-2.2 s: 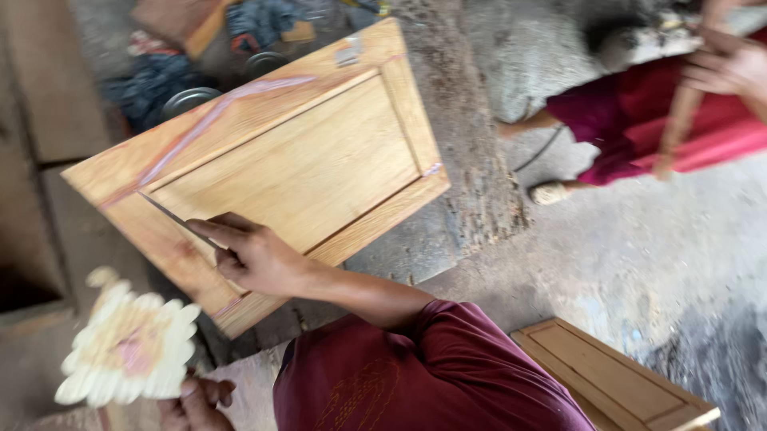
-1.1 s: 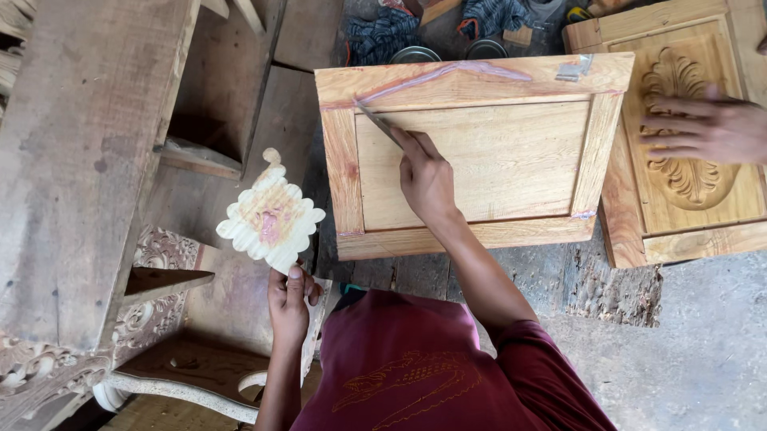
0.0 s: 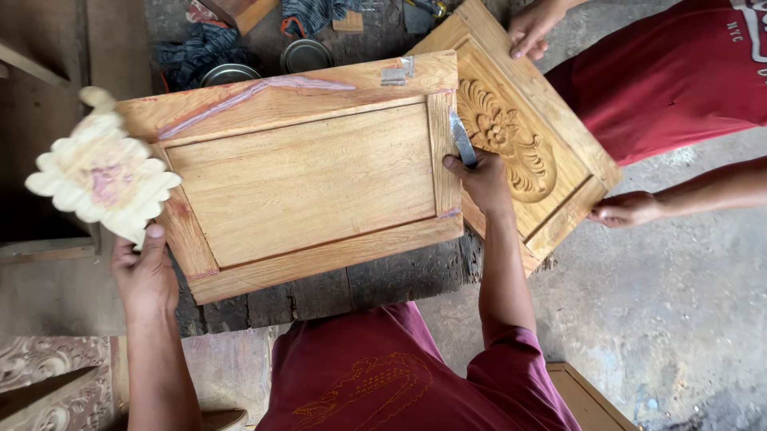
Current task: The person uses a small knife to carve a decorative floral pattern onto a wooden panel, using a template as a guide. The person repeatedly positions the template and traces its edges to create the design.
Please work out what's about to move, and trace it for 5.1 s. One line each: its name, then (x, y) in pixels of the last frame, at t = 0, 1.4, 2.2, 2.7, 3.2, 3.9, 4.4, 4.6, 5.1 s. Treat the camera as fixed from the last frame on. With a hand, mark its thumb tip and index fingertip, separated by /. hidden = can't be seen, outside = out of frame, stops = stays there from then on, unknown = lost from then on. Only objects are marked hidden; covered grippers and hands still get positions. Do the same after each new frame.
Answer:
plain wooden cabinet door with pink filler streak: (306, 180) (352, 263) outside outside outside (596, 401) (601, 386) (607, 396) (592, 396)
scalloped wooden piece with pink putty: (105, 175) (40, 168) (492, 233) (693, 252) (670, 270) (706, 295) (690, 299) (682, 307) (677, 316)
small black-handled knife: (464, 144) (514, 373) outside outside outside outside (639, 418) (641, 423) (622, 420)
left hand: (159, 228)/(143, 212) (86, 228)/(101, 223) (449, 278)/(463, 267) (650, 297)/(654, 286) (653, 314)/(639, 298) (689, 334)/(672, 314) (679, 332)/(663, 318) (672, 337)/(659, 325) (668, 347)/(655, 334)
right hand: (444, 156)/(454, 165) (468, 343)/(481, 332) outside outside outside outside (634, 409)/(635, 420) (634, 415)/(636, 423) (619, 413)/(620, 422)

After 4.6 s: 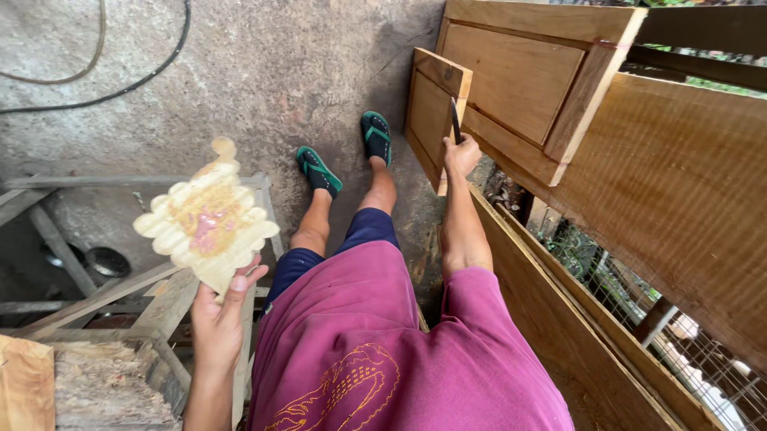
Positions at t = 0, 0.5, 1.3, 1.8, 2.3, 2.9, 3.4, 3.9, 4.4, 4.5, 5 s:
plain wooden cabinet door with pink filler streak: (434, 117) (432, 133) (421, 117) (427, 116) (419, 120) (432, 266) stops
wooden cabinet door with floral carving: (24, 385) (24, 385) (24, 385) (24, 385) (24, 385) (24, 385) (24, 385) (24, 385) (49, 373) (46, 367) outside
scalloped wooden piece with pink putty: (207, 223) (224, 225) (214, 230) (214, 243) (194, 246) (200, 294) outside outside outside outside outside
small black-handled knife: (455, 122) (451, 133) (443, 133) (442, 138) (429, 145) (398, 214) (295, 265) outside outside outside outside
left hand: (239, 274)/(238, 252) (256, 275)/(255, 252) (246, 279)/(246, 258) (247, 289)/(248, 266) (235, 294)/(234, 269) (230, 338)/(230, 316) outside outside outside outside outside
right hand: (442, 130)/(455, 126) (441, 138)/(454, 135) (438, 138)/(456, 131) (431, 143)/(448, 140) (415, 151)/(432, 139) (379, 227)/(396, 216) (291, 287)/(299, 270) (19, 333)/(30, 308) outside outside/(10, 324) outside

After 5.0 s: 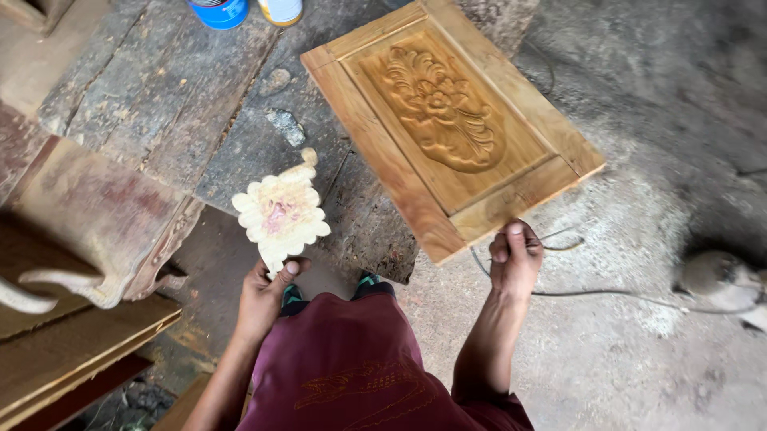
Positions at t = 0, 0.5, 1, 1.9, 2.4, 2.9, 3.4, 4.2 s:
wooden cabinet door with floral carving: (441, 110) (445, 96) (461, 99) (418, 104) (421, 110) (435, 142) (416, 137) (425, 131)
scalloped wooden piece with pink putty: (280, 213) (251, 176) (225, 218) (210, 188) (262, 178) (272, 187) (281, 115) (343, 74)
small black-handled knife: (545, 237) (500, 202) (512, 174) (435, 237) (410, 243) (483, 261) (496, 224) (490, 219)
left hand: (293, 267)/(293, 255) (276, 226)/(281, 216) (253, 257)/(258, 247) (233, 236)/(242, 224) (277, 223)/(284, 212) (295, 223)/(295, 216) (305, 161)/(299, 152) (333, 113)/(335, 112)
right hand: (517, 224)/(510, 222) (449, 178)/(447, 178) (469, 149)/(467, 154) (388, 231)/(400, 211) (381, 248)/(388, 226) (456, 259)/(454, 255) (480, 224)/(489, 214) (475, 219)/(476, 231)

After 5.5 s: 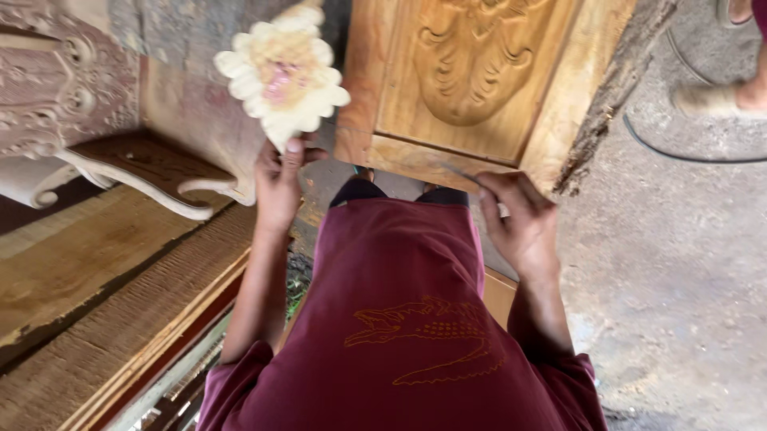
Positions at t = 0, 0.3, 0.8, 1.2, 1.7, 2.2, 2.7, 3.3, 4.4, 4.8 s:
scalloped wooden piece with pink putty: (282, 78) (309, 54) (364, 34) (365, 22) (387, 18) (384, 19) (382, 19) (382, 17) (379, 23) (379, 26)
small black-handled knife: (470, 178) (418, 176) (403, 163) (408, 167) (407, 108) (397, 67) (398, 47) (402, 161) (391, 157) (392, 153)
left hand: (295, 141)/(303, 127) (307, 111)/(314, 104) (345, 70)/(339, 66) (345, 68)/(338, 65) (339, 60)/(331, 77) (342, 63)/(331, 79) (343, 66)/(328, 81) (341, 64)/(328, 79) (341, 67)/(328, 84) (341, 68)/(327, 86)
right hand: (491, 186)/(487, 178) (435, 191)/(431, 175) (421, 183)/(418, 174) (426, 189)/(423, 177) (421, 134)/(418, 113) (415, 102)/(409, 75) (422, 83)/(416, 57) (418, 175)/(409, 158) (398, 174)/(385, 161) (404, 171)/(388, 157)

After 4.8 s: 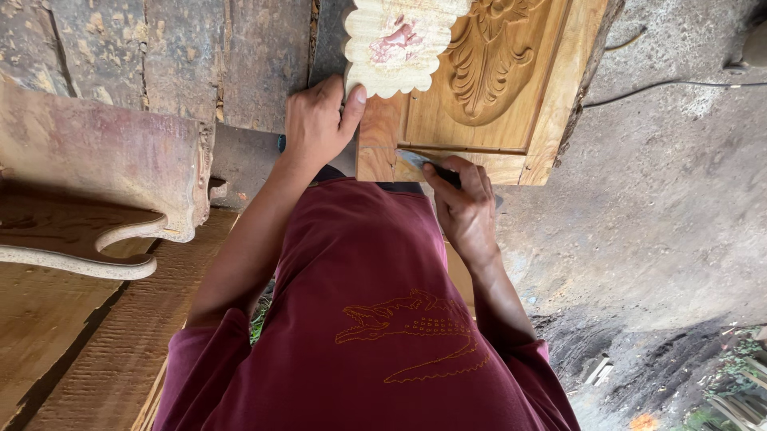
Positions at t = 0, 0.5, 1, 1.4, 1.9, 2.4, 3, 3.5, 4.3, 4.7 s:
scalloped wooden piece with pink putty: (398, 42) (398, 46) (398, 47) (400, 41) (406, 39) (404, 37) (410, 36) (377, 13) (470, 111) (454, 141)
small black-handled knife: (429, 166) (435, 169) (436, 182) (430, 170) (430, 173) (427, 172) (455, 193) (519, 201) (550, 196) (548, 198)
left hand: (363, 89)/(341, 107) (365, 90)/(342, 107) (364, 88)/(343, 106) (366, 88)/(344, 103) (367, 87)/(344, 100) (367, 84)/(345, 99) (371, 83)/(350, 99) (348, 75)/(350, 93) (447, 165)/(442, 180) (438, 189)/(427, 192)
right hand: (443, 182)/(428, 172) (447, 186)/(433, 169) (440, 194)/(430, 180) (444, 186)/(431, 171) (442, 190)/(429, 173) (454, 188)/(439, 174) (469, 204)/(466, 199) (525, 213)/(529, 209) (565, 210)/(563, 200) (558, 206)/(558, 203)

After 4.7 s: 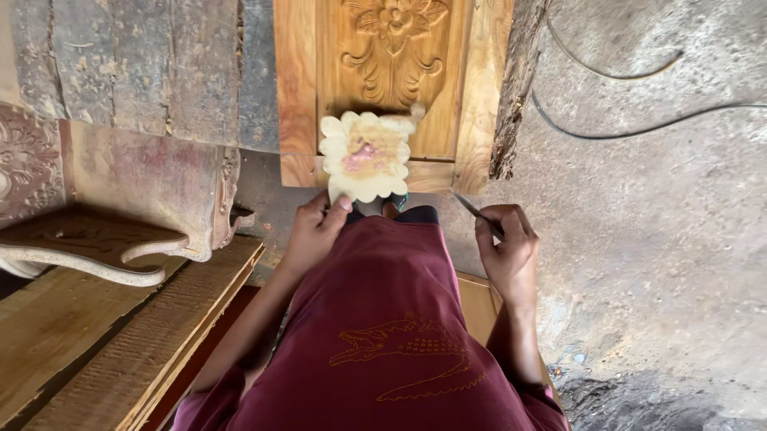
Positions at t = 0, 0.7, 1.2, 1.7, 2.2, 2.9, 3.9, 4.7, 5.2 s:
scalloped wooden piece with pink putty: (366, 154) (365, 154) (376, 150) (334, 173) (276, 154) (363, 72) (399, 40) (401, 44) (400, 47)
small black-handled knife: (473, 211) (369, 179) (368, 176) (460, 204) (428, 212) (448, 187) (442, 177) (449, 169) (466, 169)
left hand: (346, 199)/(348, 205) (348, 193)/(349, 202) (355, 191)/(357, 195) (329, 219)/(337, 224) (302, 209)/(310, 205) (355, 136)/(364, 139) (389, 93)/(388, 98) stops
right hand: (484, 219)/(484, 216) (389, 200)/(384, 185) (384, 197)/(376, 180) (463, 213)/(465, 208) (431, 221)/(434, 214) (458, 201)/(456, 185) (461, 190)/(449, 180) (475, 174)/(452, 170) (482, 175)/(476, 172)

